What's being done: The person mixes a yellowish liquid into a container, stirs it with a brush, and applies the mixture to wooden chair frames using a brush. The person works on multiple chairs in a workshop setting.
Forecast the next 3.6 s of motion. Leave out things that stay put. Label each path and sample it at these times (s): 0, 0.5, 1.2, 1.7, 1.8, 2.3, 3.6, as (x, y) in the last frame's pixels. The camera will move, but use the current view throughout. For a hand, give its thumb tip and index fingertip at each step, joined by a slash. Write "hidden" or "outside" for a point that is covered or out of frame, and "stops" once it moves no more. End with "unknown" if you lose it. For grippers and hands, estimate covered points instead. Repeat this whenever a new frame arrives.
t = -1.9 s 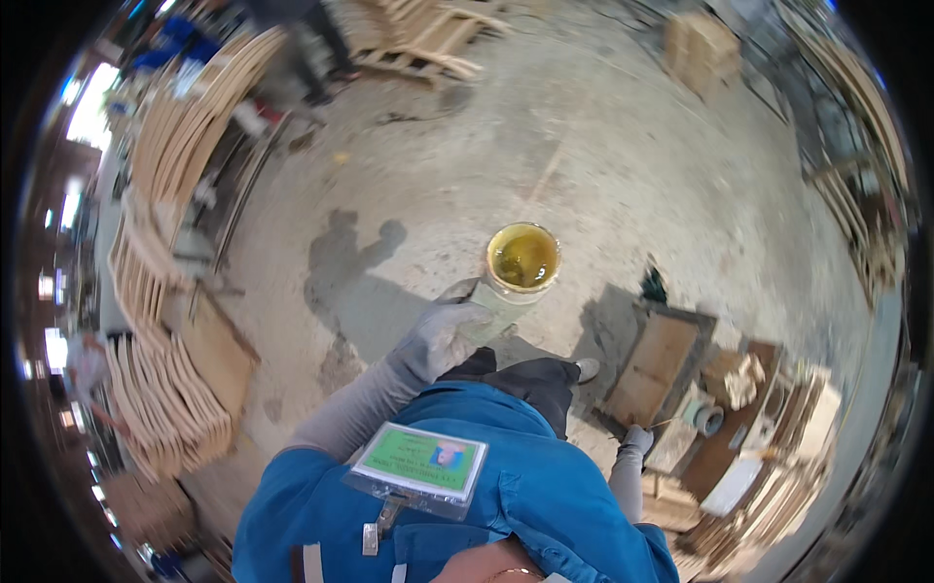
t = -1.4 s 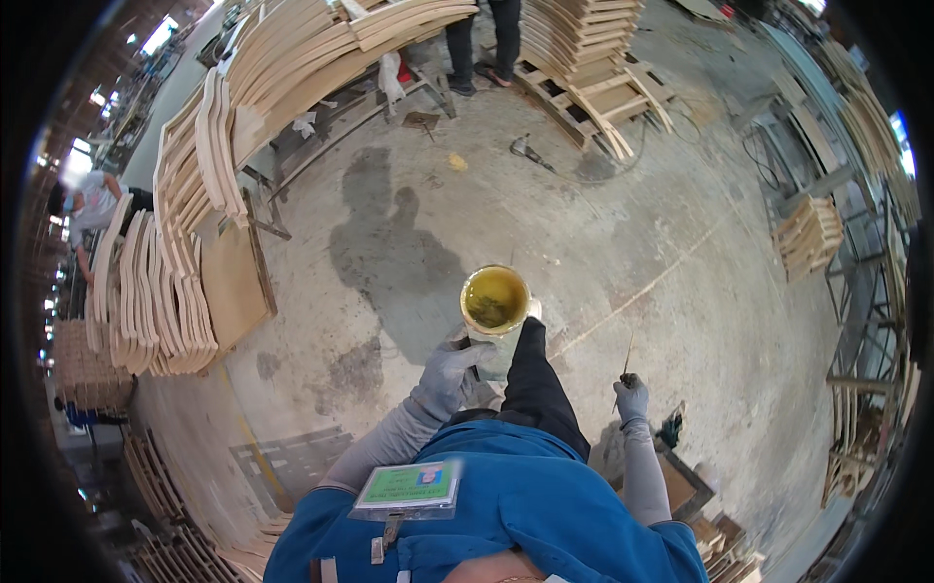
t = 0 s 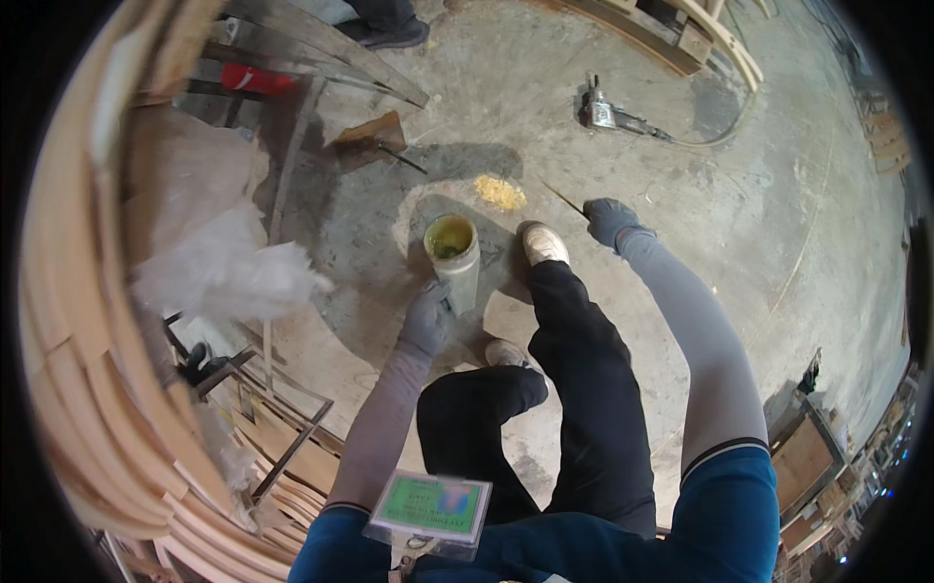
round glue cup with green handle: (452, 248) (504, 194) (508, 204) stops
thin wooden applicator stick: (569, 203) (565, 161) (475, 128) stops
metal mixing rod: (398, 157) (398, 157) (388, 157) (386, 156) (423, 171) (493, 211) (506, 215)
silver pneumatic drill: (606, 114) (606, 114) (606, 114) (611, 111) (615, 113) (612, 147) (573, 270)
left hand: (448, 283)/(456, 270) (514, 221)/(511, 218) (410, 167)/(402, 175) (394, 174)/(401, 170) (419, 189)/(426, 187) (478, 221)/(472, 221) (519, 223)/(530, 221)
right hand: (595, 223)/(590, 219) (573, 177)/(573, 167) (501, 136)/(501, 119) (619, 120)/(623, 95) (620, 118)/(621, 94) (613, 175)/(616, 145) (579, 280)/(577, 249)

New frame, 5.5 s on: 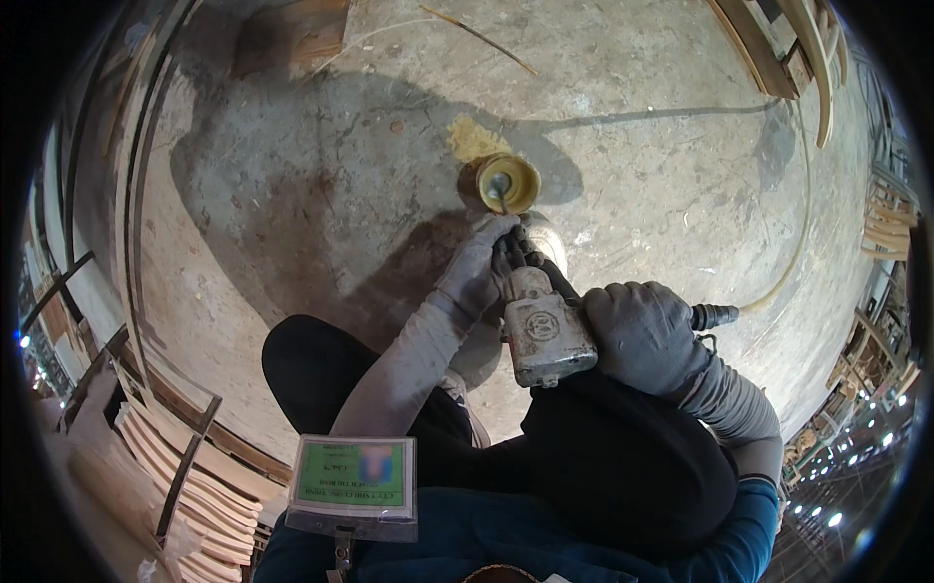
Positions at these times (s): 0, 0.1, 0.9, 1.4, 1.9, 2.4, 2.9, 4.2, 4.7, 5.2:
silver pneumatic drill: (547, 332) (550, 335) (547, 333) (554, 325) (565, 333) (556, 340) (548, 326) (550, 336) (548, 322) (568, 323)
left hand: (505, 215)/(516, 222) (510, 218)/(518, 228) (512, 224)/(521, 231) (511, 206)/(538, 217) (523, 223)/(539, 224) (518, 229)/(533, 231) (504, 216)/(524, 219) (515, 225)/(523, 228) (508, 209)/(532, 216) (523, 210)/(547, 219)

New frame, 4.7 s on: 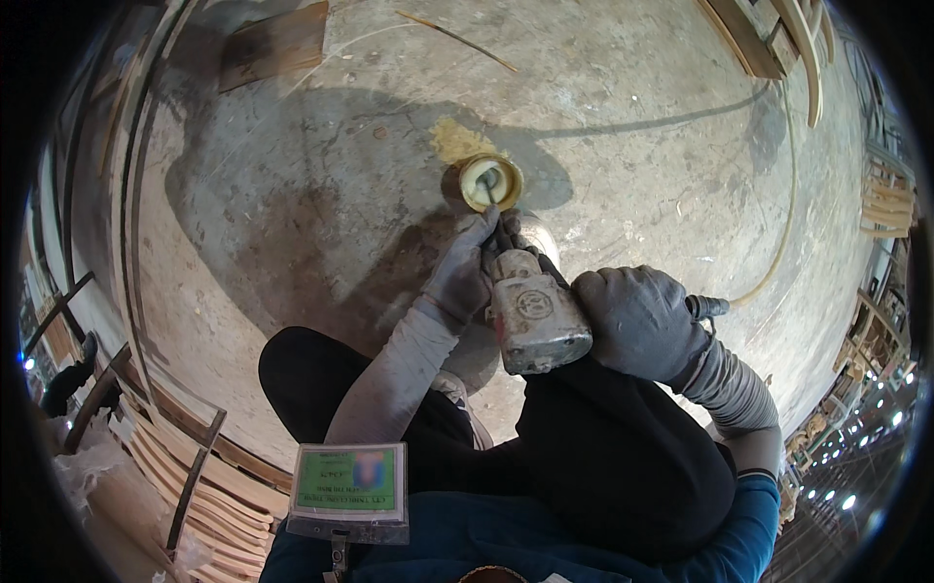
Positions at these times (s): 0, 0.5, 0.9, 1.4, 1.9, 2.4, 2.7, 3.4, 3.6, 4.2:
silver pneumatic drill: (539, 318) (559, 318) (547, 332) (545, 337) (546, 336) (547, 315) (559, 323) (545, 338) (542, 332) (555, 311)
left hand: (492, 206)/(517, 212) (508, 207)/(533, 214) (499, 218)/(511, 223) (503, 226)/(517, 233) (494, 229)/(515, 230) (500, 203)/(527, 213) (509, 210)/(536, 216) (497, 222)/(511, 224) (493, 221)/(510, 222) (498, 205)/(526, 209)
right hand: (582, 329)/(598, 304) (602, 332)/(612, 306) (587, 342)/(598, 312) (589, 338)/(603, 317) (590, 337)/(602, 314) (591, 332)/(600, 302) (597, 330)/(613, 310) (590, 339)/(601, 317) (587, 336)/(594, 309) (602, 318)/(611, 301)

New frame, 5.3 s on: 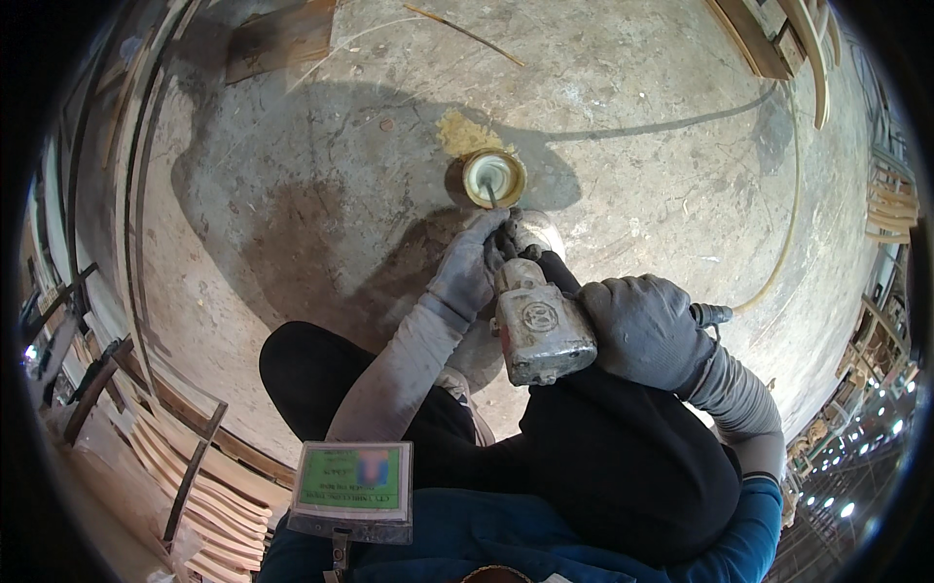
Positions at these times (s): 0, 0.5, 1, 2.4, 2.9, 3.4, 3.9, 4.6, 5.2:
round glue cup with green handle: (493, 178) (493, 178) (493, 178) (493, 178) (493, 178) (493, 178) (493, 178) (493, 178) (495, 155)
thin wooden applicator stick: (466, 32) (466, 32) (466, 32) (466, 32) (466, 32) (459, 27) (540, 88) (537, 106) (577, 161)
metal mixing rod: (492, 197) (491, 195) (508, 189) (386, 58) (311, 55) (302, 72) stops
silver pneumatic drill: (544, 328) (545, 330) (561, 319) (572, 298) (602, 137) (653, 116) stops
left hand: (497, 209)/(511, 211) (492, 209)/(514, 210) (505, 201)/(528, 204) (411, 109)/(465, 106) (344, 73)/(355, 89) (371, 155)/(372, 158) (475, 219)/(475, 208) (479, 228)/(481, 221) (494, 210)/(494, 201)
right hand: (591, 329)/(604, 309) (595, 330)/(606, 307) (609, 323)/(617, 303) (590, 313)/(590, 217) (622, 158)/(631, 122) (524, 60)/(518, 42) (573, 123)/(575, 118) (548, 148)/(558, 143) (543, 200)/(536, 187)

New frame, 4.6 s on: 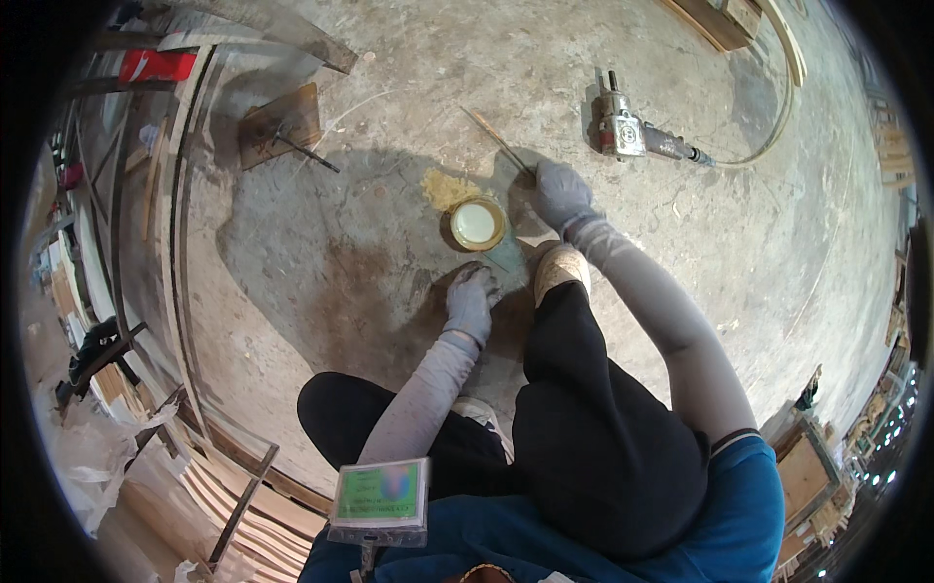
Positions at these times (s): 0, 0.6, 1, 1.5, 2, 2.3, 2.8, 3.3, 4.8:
round glue cup with green handle: (477, 224) (471, 204) (529, 239) hidden hidden hidden hidden hidden hidden
thin wooden applicator stick: (506, 149) (553, 192) (782, 267) hidden hidden hidden hidden hidden (786, 563)
left hand: (481, 268)/(484, 261) (487, 251)/(487, 242) (464, 319)/(459, 289) unknown
right hand: (529, 184)/(540, 177) (530, 234)/(524, 223) (744, 300)/(736, 266) unknown

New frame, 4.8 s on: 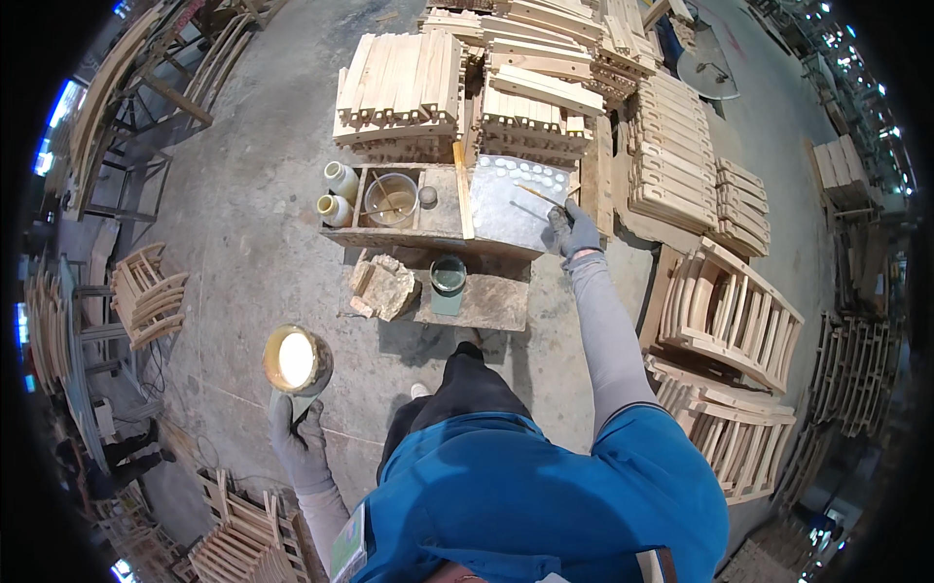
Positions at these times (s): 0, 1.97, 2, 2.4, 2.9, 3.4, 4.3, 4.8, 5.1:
round glue cup with green handle: (298, 361) outside outside outside outside outside outside outside outside
thin wooden applicator stick: (547, 200) outside outside outside outside outside outside outside outside
left hand: (310, 407)/(288, 392) outside outside outside outside outside outside outside outside
right hand: (551, 214)/(565, 202) outside outside outside outside outside outside outside outside

